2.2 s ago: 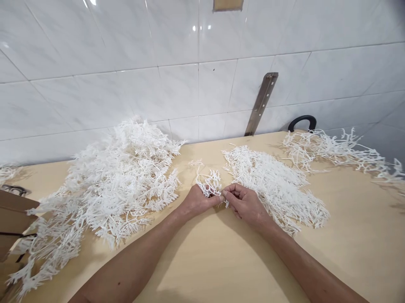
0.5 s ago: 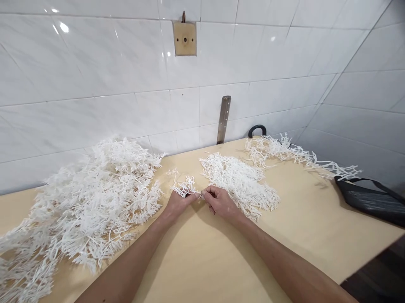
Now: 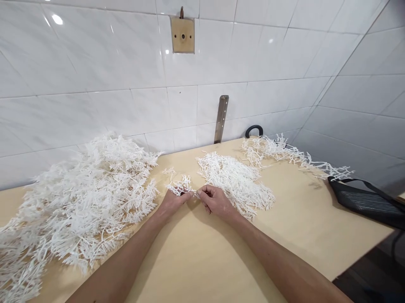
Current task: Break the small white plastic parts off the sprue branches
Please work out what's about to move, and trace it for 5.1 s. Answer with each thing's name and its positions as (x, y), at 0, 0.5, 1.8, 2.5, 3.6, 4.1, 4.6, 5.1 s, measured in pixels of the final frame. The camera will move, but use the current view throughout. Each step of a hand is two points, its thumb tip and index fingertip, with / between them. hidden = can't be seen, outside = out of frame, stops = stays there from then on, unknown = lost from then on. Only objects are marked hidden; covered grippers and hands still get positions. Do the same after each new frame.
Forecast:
left hand: (194, 192)/(193, 191) (193, 192)/(190, 196) (192, 191)/(188, 194) (188, 189)/(184, 196) (191, 189)/(189, 192) (192, 189)/(188, 193) (190, 191)/(187, 195) (190, 185)/(184, 197)
right hand: (198, 191)/(199, 198) (199, 191)/(201, 200) (198, 194)/(198, 199) (205, 184)/(208, 188) (196, 193)/(195, 196) (197, 194)/(197, 197) (200, 192)/(201, 196) (204, 187)/(203, 186)

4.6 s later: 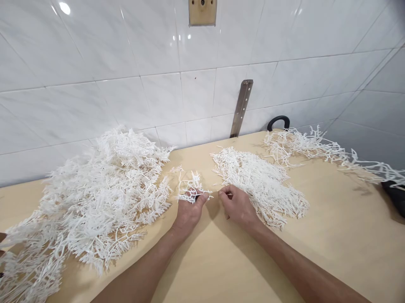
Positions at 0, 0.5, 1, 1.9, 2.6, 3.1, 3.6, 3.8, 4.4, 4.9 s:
left hand: (209, 192)/(205, 196) (209, 186)/(202, 199) (212, 190)/(208, 200) (213, 195)/(212, 198) (214, 192)/(206, 203) (213, 192)/(208, 201) (211, 192)/(207, 199) (213, 191)/(204, 201) (214, 192)/(207, 204) (212, 193)/(207, 205)
right hand: (219, 193)/(220, 198) (224, 188)/(223, 187) (217, 194)/(214, 195) (220, 195)/(221, 199) (214, 197)/(211, 196) (215, 198)/(214, 205) (220, 196)/(222, 202) (225, 188)/(226, 194) (213, 197)/(214, 204) (213, 198)/(215, 206)

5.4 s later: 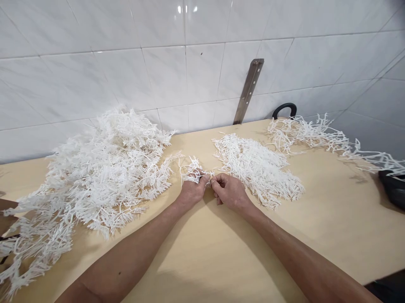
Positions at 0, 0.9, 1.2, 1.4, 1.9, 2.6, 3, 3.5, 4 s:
white plastic sprue branch: (194, 171) (192, 170) (193, 170) (192, 171) (193, 171) (192, 170) (191, 169) (203, 174) (212, 168)
left hand: (209, 174)/(206, 181) (210, 172)/(206, 182) (211, 173)/(207, 181) (211, 172)/(207, 181) (212, 173)/(205, 184) (210, 170)/(206, 178) (209, 171)/(205, 178) (218, 180)/(218, 182) (211, 172)/(207, 179)
right hand: (212, 183)/(213, 187) (210, 180)/(213, 186) (212, 182)/(215, 185) (212, 180)/(213, 183) (212, 183)/(214, 185) (234, 171)/(233, 169) (223, 181)/(219, 177) (219, 173)/(219, 180) (227, 168)/(226, 174)

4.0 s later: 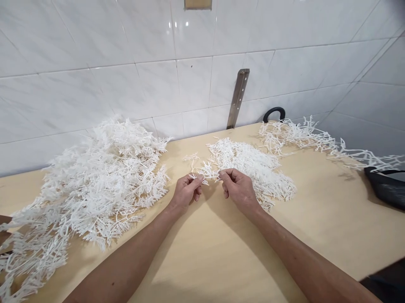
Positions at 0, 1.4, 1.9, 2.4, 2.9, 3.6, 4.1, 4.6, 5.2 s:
white plastic sprue branch: (206, 173) (209, 178) (207, 183) (201, 177) stops
left hand: (205, 176)/(203, 183) (218, 194)/(211, 198) (216, 192)/(207, 198) (211, 181)/(204, 190) (212, 183)/(205, 190) (212, 185)/(206, 191) (213, 185)/(206, 191) (213, 187)/(208, 192) (211, 185)/(205, 191)
right hand: (221, 172)/(221, 178) (217, 175)/(216, 176) (216, 176)/(214, 176) (213, 180)/(211, 184) (211, 181)/(212, 188) (212, 181)/(213, 189) (213, 185)/(212, 190) stops

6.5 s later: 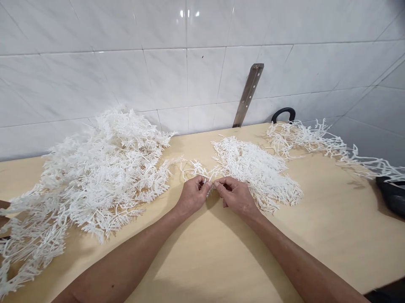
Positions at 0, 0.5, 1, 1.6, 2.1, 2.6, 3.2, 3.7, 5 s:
left hand: (212, 182)/(207, 189) (210, 183)/(207, 189) (213, 184)/(208, 190) (212, 183)/(208, 190) (209, 183)/(206, 190) (211, 175)/(205, 184) (211, 176)/(207, 179) (214, 180)/(209, 183) (213, 180)/(204, 189)
right hand: (215, 183)/(214, 186) (215, 185)/(214, 188) (217, 186)/(214, 187) (216, 187)/(214, 189) (216, 189)/(213, 191) (220, 180)/(222, 185) (224, 181)/(224, 181) (215, 183)/(212, 184) (215, 184)/(213, 186)

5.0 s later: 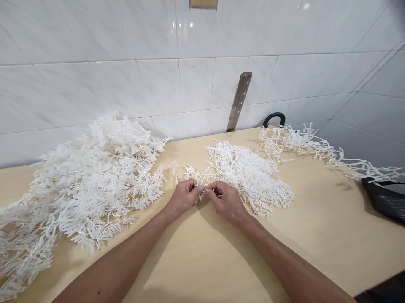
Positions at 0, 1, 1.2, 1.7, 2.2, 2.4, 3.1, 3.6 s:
right hand: (208, 189)/(207, 191) (209, 187)/(210, 189) (207, 188)/(205, 191) (208, 190)/(208, 193) (209, 189)/(210, 193) (216, 186)/(217, 188) (205, 188)/(203, 192) (206, 190)/(205, 193)

